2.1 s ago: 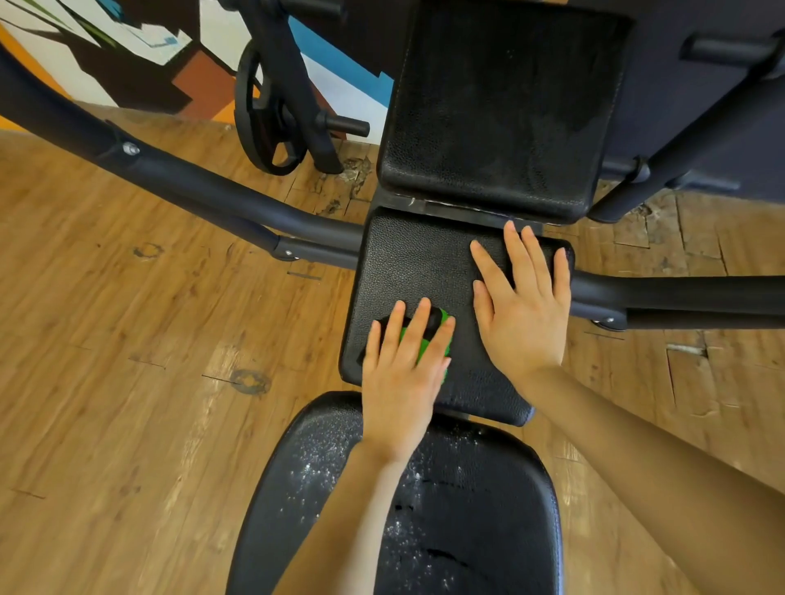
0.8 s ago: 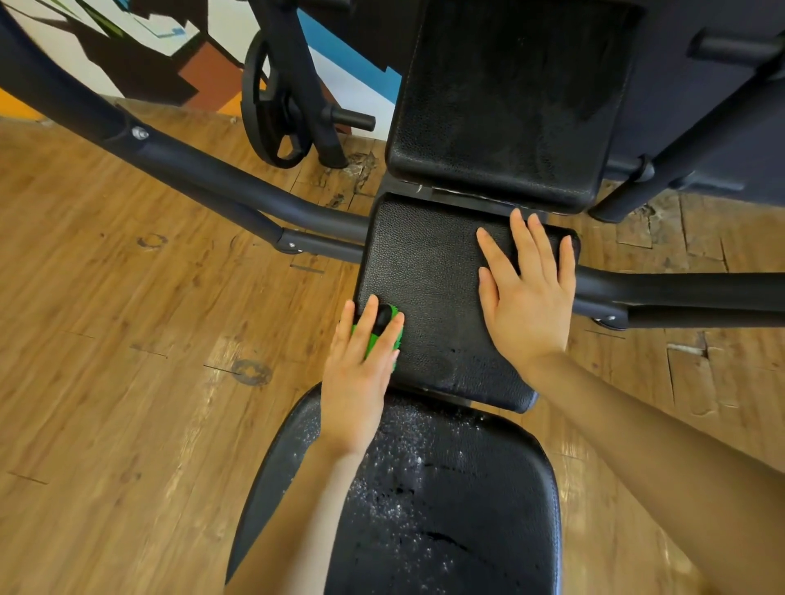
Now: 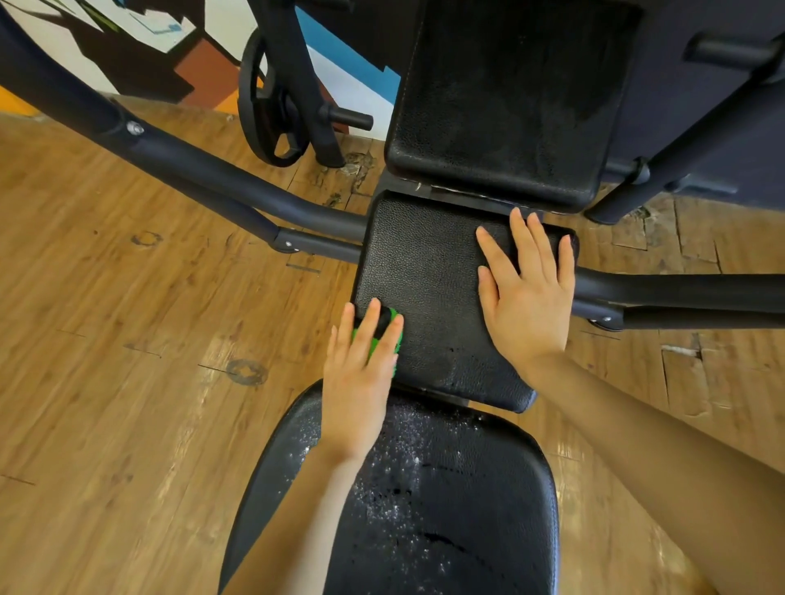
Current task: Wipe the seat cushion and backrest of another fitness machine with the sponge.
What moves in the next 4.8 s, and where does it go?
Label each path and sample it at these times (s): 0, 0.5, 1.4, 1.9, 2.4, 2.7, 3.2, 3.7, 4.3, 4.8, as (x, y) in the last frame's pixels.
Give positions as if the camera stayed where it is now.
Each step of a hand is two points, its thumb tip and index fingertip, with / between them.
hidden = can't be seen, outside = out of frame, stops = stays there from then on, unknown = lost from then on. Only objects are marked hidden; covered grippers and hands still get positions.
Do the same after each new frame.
green and black sponge: (374, 334) (442, 287) (458, 275) (494, 286) (493, 257) (480, 319) (491, 266) (476, 308) (529, 242) (499, 304)
left hand: (388, 351)/(392, 316) (458, 306)/(468, 262) (412, 269)/(414, 231) (415, 273)/(414, 231) (417, 276)/(414, 231) (419, 276)/(422, 236) stops
right hand: (491, 261)/(490, 225) (529, 260)/(538, 204) (458, 270)/(475, 227) (486, 285)/(483, 246) (459, 255)/(477, 220) (449, 322)/(458, 288) (469, 262)/(480, 223) (446, 317)/(464, 276) (500, 245)/(512, 209) (477, 306)/(490, 267)

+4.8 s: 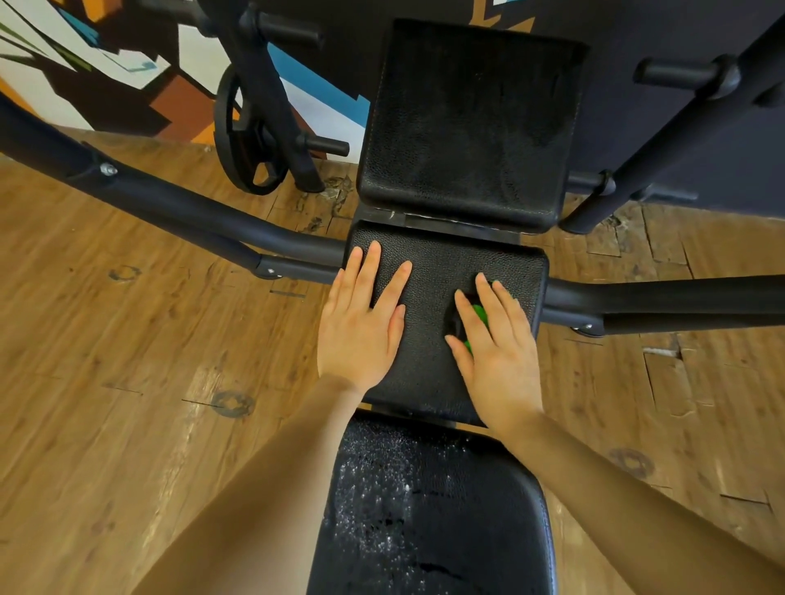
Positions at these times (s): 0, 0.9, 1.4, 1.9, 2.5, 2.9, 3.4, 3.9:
green and black sponge: (477, 325) (493, 330) (510, 286) (533, 299) (517, 278) (521, 309) (531, 275) (520, 345)
left hand: (395, 302)/(397, 261) (395, 302)/(399, 261) (395, 301)/(398, 262) (396, 301)/(399, 262) (463, 293)/(475, 252) stops
right hand: (456, 328)/(466, 289) (466, 331)/(472, 295) (484, 294)/(487, 263) (523, 298)/(544, 258) (505, 274)/(538, 239) (506, 308)/(544, 274) (520, 267)/(562, 239) (506, 338)/(546, 307)

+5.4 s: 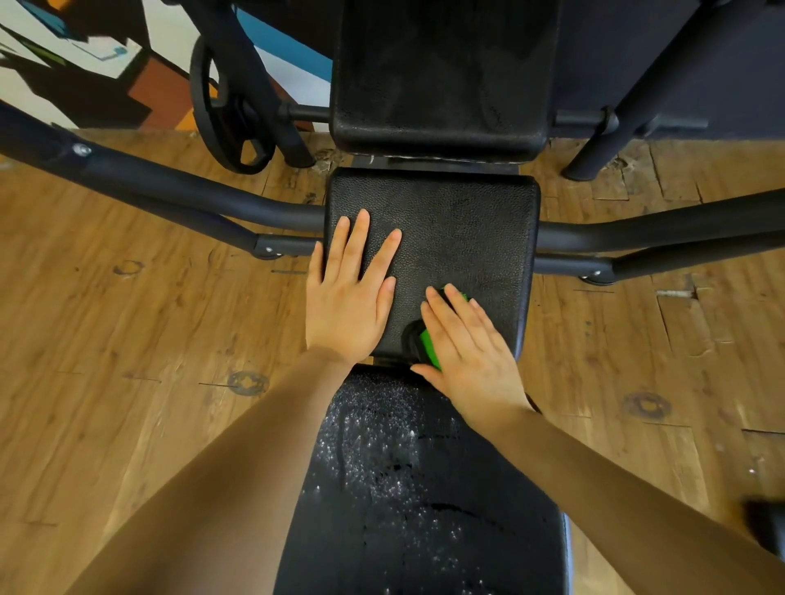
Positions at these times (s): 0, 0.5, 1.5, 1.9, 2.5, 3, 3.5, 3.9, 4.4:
green and black sponge: (439, 336) (492, 340) (513, 341) (480, 317) (389, 321) (350, 393) (340, 394) (321, 386) (350, 385)
left hand: (385, 275)/(388, 232) (384, 276)/(387, 233) (393, 278)/(388, 236) (327, 263)/(303, 228) (260, 420)/(208, 406) (329, 514)/(287, 513) (336, 481)/(297, 479) stops
right hand: (420, 352)/(434, 296) (469, 357)/(484, 300) (490, 347)/(524, 290) (460, 337)/(459, 266) (393, 352)/(350, 305) (357, 417)/(311, 388) (349, 407)/(301, 392) (320, 411)/(288, 393) (359, 410)/(318, 394)

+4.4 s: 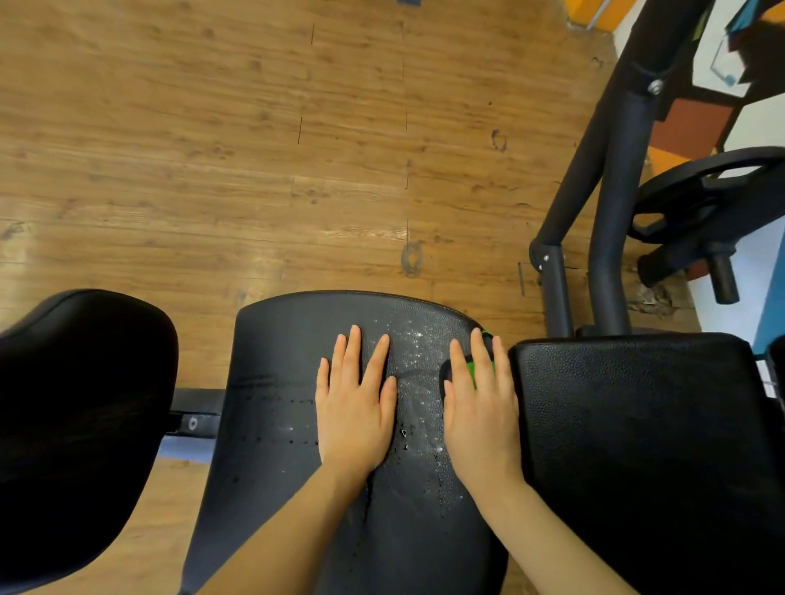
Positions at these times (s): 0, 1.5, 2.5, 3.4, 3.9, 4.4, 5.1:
green and black sponge: (473, 375) (454, 331) (451, 340) (458, 356) (451, 348) (452, 373) (457, 376)
right hand: (449, 386)/(460, 344) (424, 323)/(453, 282) (415, 335)/(447, 285) (426, 362)/(437, 318) (419, 363)/(425, 323) (418, 385)/(422, 343) (427, 389)/(438, 344)

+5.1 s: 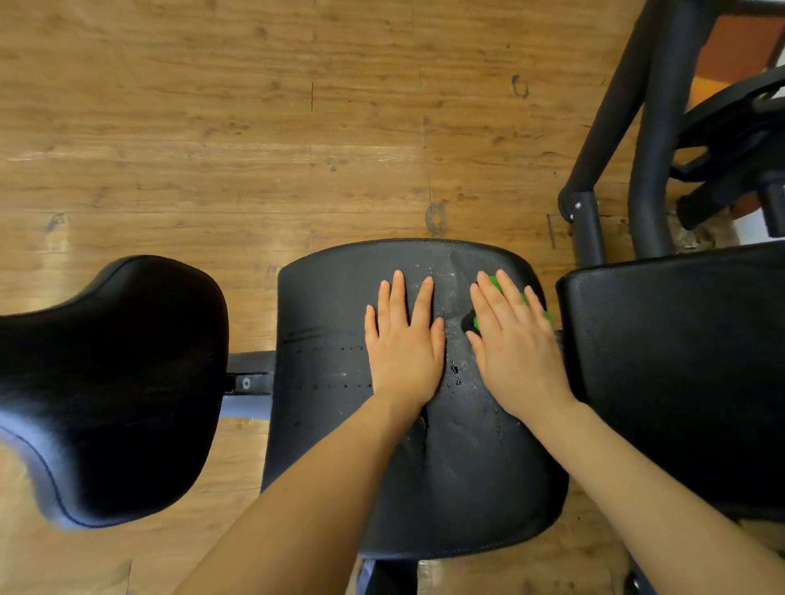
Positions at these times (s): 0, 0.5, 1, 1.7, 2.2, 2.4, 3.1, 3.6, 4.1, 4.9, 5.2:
green and black sponge: (504, 313) (510, 364) (501, 337) (504, 373) (513, 387) (516, 400) (526, 364) (522, 364) (529, 381) (497, 376) (493, 377)
left hand: (435, 315)/(423, 278) (436, 336)/(426, 296) (428, 361)/(419, 323) (428, 363)/(419, 325) (427, 363)/(418, 325) (427, 362)/(418, 324) (428, 362)/(420, 325) (428, 363)/(420, 324) (429, 364)/(419, 324) (415, 413)/(404, 368) (415, 414)/(405, 369)
right hand: (474, 328)/(482, 283) (478, 380)/(489, 331) (468, 351)/(476, 307) (471, 383)/(478, 339) (477, 400)/(488, 354) (479, 410)/(489, 365) (492, 387)/(503, 340) (492, 372)/(497, 331) (501, 395)/(507, 353) (463, 386)/(463, 343) (458, 394)/(464, 351)

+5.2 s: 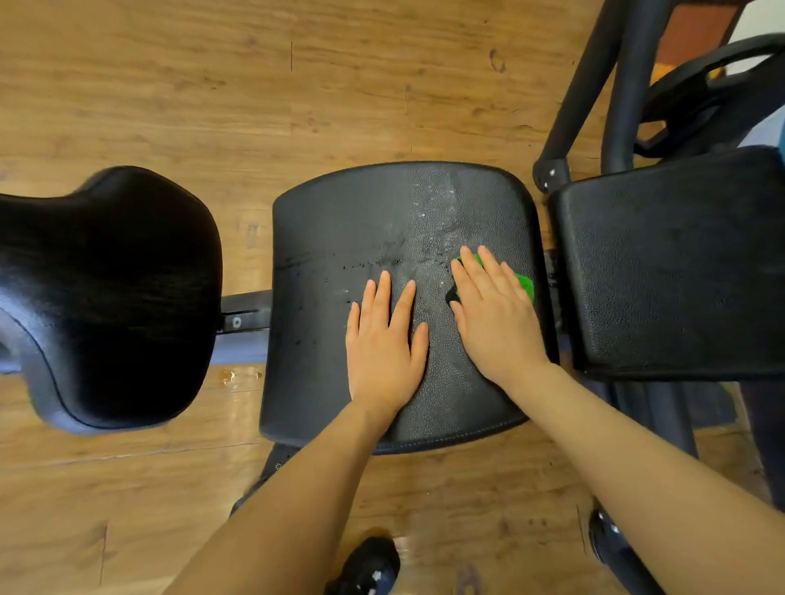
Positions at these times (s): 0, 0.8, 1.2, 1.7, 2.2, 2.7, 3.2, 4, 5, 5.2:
green and black sponge: (491, 287) (490, 300) (490, 343) (496, 311) (508, 358) (522, 306) (524, 359) (482, 218) (464, 238) (458, 203)
left hand: (419, 321)/(406, 285) (418, 322)/(405, 283) (418, 322)/(406, 285) (419, 321)/(407, 284) (419, 321)/(406, 283) (420, 321)/(406, 285) (418, 321)/(406, 285) (381, 238)/(375, 207) (389, 238)/(382, 206) (388, 236)/(382, 204)
right hand: (457, 306)/(463, 264) (458, 310)/(464, 273) (458, 354)/(467, 316) (465, 322)/(471, 287) (479, 373)/(488, 334) (495, 315)/(496, 283) (497, 373)/(505, 335) (455, 234)/(461, 193) (428, 242)/(437, 212) (423, 214)/(430, 176)

